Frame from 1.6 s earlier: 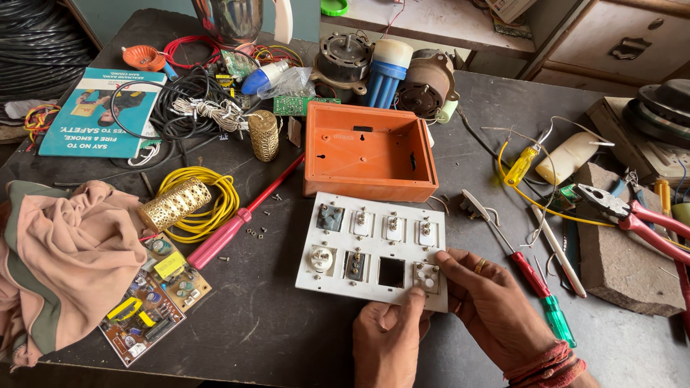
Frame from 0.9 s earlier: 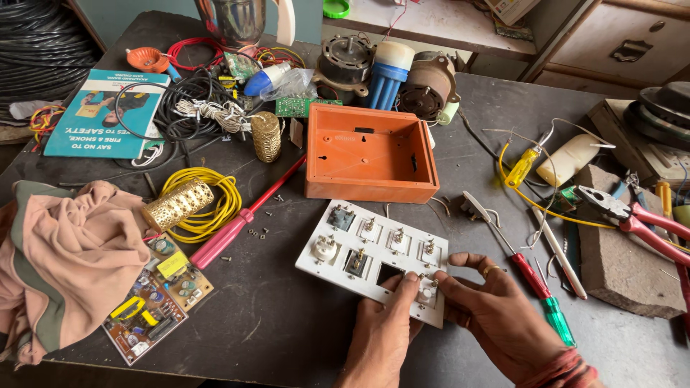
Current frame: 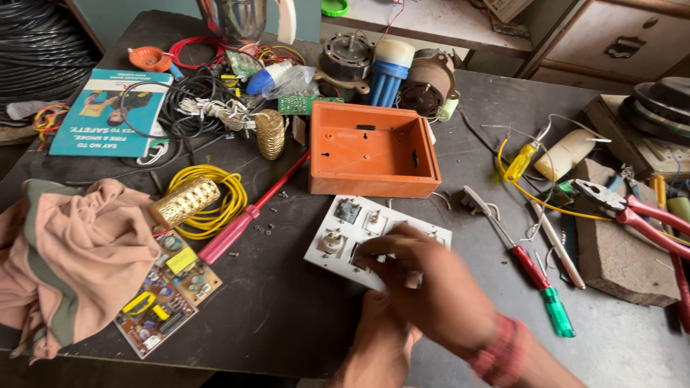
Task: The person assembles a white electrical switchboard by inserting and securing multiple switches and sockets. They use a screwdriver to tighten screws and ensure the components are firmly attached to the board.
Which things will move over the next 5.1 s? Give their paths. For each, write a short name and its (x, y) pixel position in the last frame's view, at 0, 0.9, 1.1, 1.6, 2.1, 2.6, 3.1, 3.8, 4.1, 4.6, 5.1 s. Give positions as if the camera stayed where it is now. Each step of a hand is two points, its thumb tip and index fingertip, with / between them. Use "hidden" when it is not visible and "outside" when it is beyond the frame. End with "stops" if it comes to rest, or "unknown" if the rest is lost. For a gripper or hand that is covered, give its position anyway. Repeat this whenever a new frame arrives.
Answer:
left hand: (409, 269)/(418, 260) (416, 275)/(423, 270) (419, 269)/(427, 265) (414, 264)/(420, 274) (418, 262)/(426, 275) (416, 264)/(430, 276) (414, 263)/(422, 275) (413, 261)/(428, 276) stops
right hand: (374, 272)/(365, 260) (285, 218)/(271, 207) (377, 236)/(359, 214) (435, 259)/(434, 270) (433, 260)/(433, 269) (447, 275)/(443, 267) (448, 280)/(439, 262) (454, 280)/(440, 258) (456, 279)/(443, 261) (460, 277)/(446, 269) (457, 280)/(440, 261)

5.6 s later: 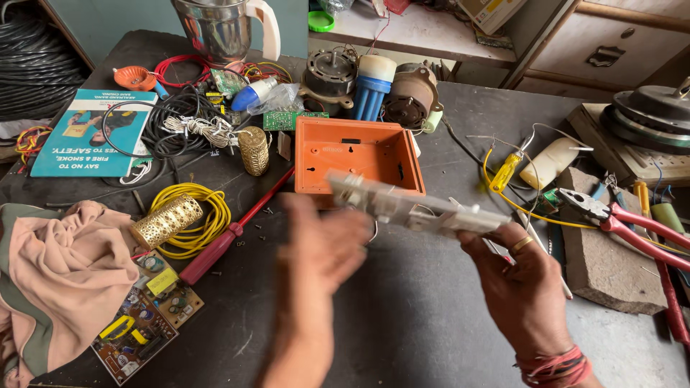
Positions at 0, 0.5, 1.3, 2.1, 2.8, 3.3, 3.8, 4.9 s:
white switchboard panel: (415, 209) (442, 213) (406, 290) (391, 295) (385, 301) (385, 301) (388, 309) (388, 307)
white socket module with dark back: (459, 213) (459, 213) (459, 213) (459, 213) (458, 200) (468, 212) (461, 216) (459, 223)
left hand: (287, 210)/(354, 218) (187, 188)/(183, 195) (209, 261)/(190, 230) (226, 254)/(217, 241) (299, 238)/(293, 232) (307, 239)/(307, 228) (306, 268)/(309, 255) (333, 261)/(317, 243)
right hand: (468, 242)/(468, 220) (511, 225)/(494, 226) (457, 278)/(465, 271) (439, 281)/(450, 268) (439, 206)/(439, 203) (452, 211)/(465, 210) (452, 293)/(454, 282) (481, 227)/(477, 210)

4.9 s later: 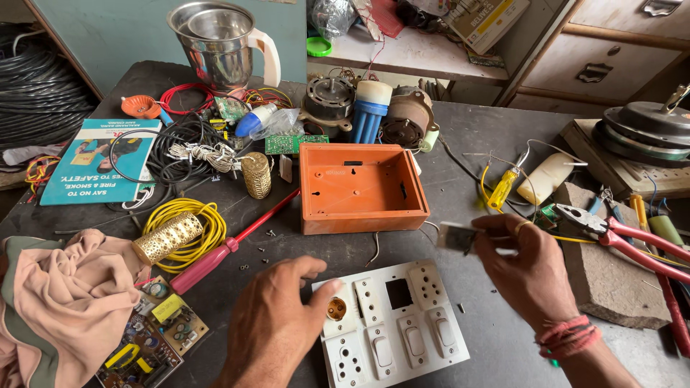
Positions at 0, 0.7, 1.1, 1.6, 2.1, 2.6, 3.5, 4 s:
white socket module with dark back: (457, 238) (407, 281) (401, 288) (402, 288) (400, 292) (390, 290) stops
left hand: (333, 280)/(317, 262) (350, 298)/(328, 271) (350, 295)/(331, 271) (354, 297)/(331, 284) (368, 300)/(347, 275) (382, 302)/(351, 278) (374, 298)/(341, 281) (385, 303)/(356, 280)
right hand: (478, 242)/(474, 225) (414, 314)/(410, 294) (403, 320)/(398, 289) (392, 309)/(408, 281) (389, 324)/(413, 295) (404, 315)/(404, 294) (453, 281)/(450, 266) (408, 291)/(399, 281)

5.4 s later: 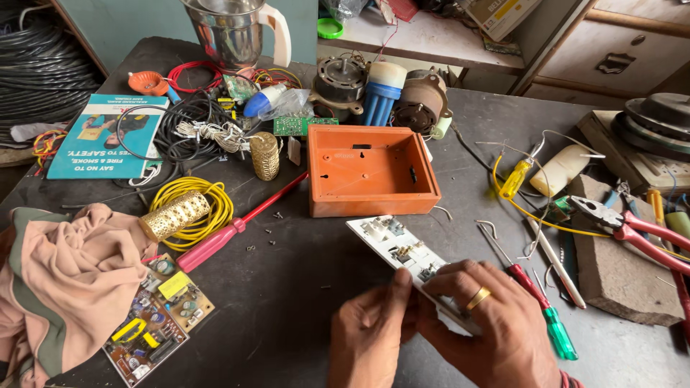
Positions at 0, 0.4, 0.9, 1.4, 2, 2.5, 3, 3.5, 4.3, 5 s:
white socket module with dark back: (427, 275) (420, 281) (411, 292) hidden hidden (411, 294) (411, 292) (412, 293) hidden hidden
left hand: (403, 272)/(417, 307) (399, 290)/(418, 299) (386, 304)/(403, 314) (387, 306)/(402, 308) (389, 305)/(406, 317) (388, 303)/(407, 311) (389, 301)/(410, 314) (389, 299)/(408, 311) (390, 302)/(405, 311) (391, 306)/(406, 310)
right hand: (429, 317)/(433, 291) (420, 328)/(415, 298) (435, 280)/(432, 263) (265, 247)/(259, 243) (339, 258)/(335, 239) (425, 308)/(417, 291) (412, 327)/(402, 302) (413, 331)/(411, 312) (407, 311)/(412, 291) (397, 299)/(419, 291)

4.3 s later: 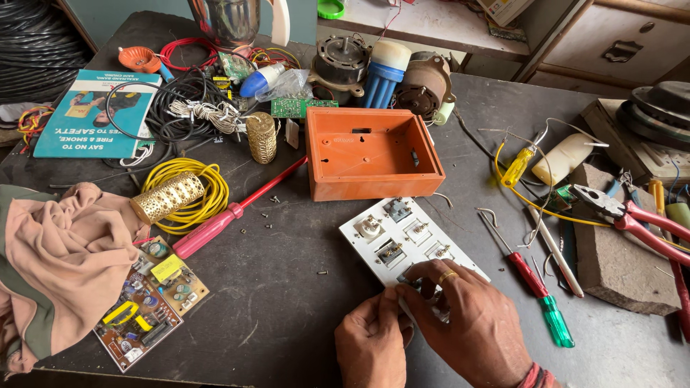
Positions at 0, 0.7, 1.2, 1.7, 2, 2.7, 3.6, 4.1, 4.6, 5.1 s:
left hand: (390, 286)/(405, 295) (391, 290)/(405, 295) (390, 291)/(402, 295) (388, 290)/(404, 291) (388, 293)/(403, 290) (388, 290)/(403, 295) (390, 290)/(404, 294) (390, 291)/(403, 295) (386, 291)/(401, 296) (398, 308)/(389, 291)
right hand: (408, 294)/(413, 275) (398, 283)/(420, 275) (393, 292)/(409, 280) (393, 286)/(413, 280) (399, 290)/(413, 279) (399, 288)/(406, 281) (391, 298)/(399, 271) (394, 293)/(403, 267) (402, 282)/(404, 272) (326, 279)/(326, 273)

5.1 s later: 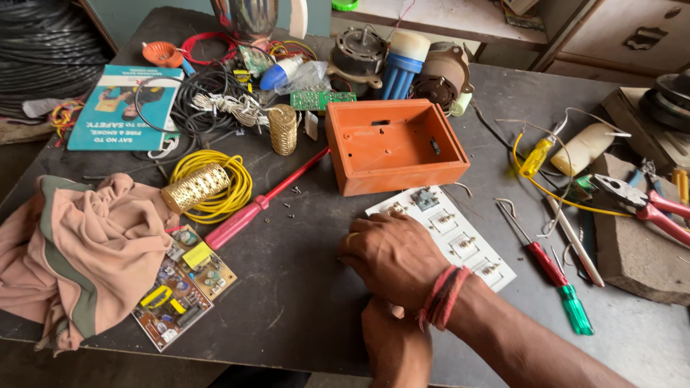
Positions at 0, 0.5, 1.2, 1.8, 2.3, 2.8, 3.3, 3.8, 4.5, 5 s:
white switchboard panel: (440, 246) (437, 248) (426, 263) (463, 246) (461, 244) (404, 246) (420, 247) (431, 242) (455, 244) (445, 251)
white socket module with dark back: hidden (428, 257) (412, 278) (431, 267) (422, 262) (426, 269) (432, 272) (430, 263) (427, 250) (423, 264)
left hand: (419, 294)/(409, 277) (413, 270)/(413, 264) (391, 279)/(389, 275) (403, 264)/(407, 248) (406, 260)/(403, 242) (403, 268)/(443, 259) (413, 253)/(443, 269) (399, 246)/(415, 248) (438, 244)/(417, 235) (436, 258)/(417, 251)
right hand: (351, 263)/(350, 258) (563, 246)/(553, 240) (525, 255)/(513, 252) (499, 283)/(474, 259) (496, 283)/(475, 251) (452, 279)/(440, 269) (449, 280)/(440, 268) (461, 270)/(436, 264) (495, 270)/(469, 260) (474, 267)/(505, 232)

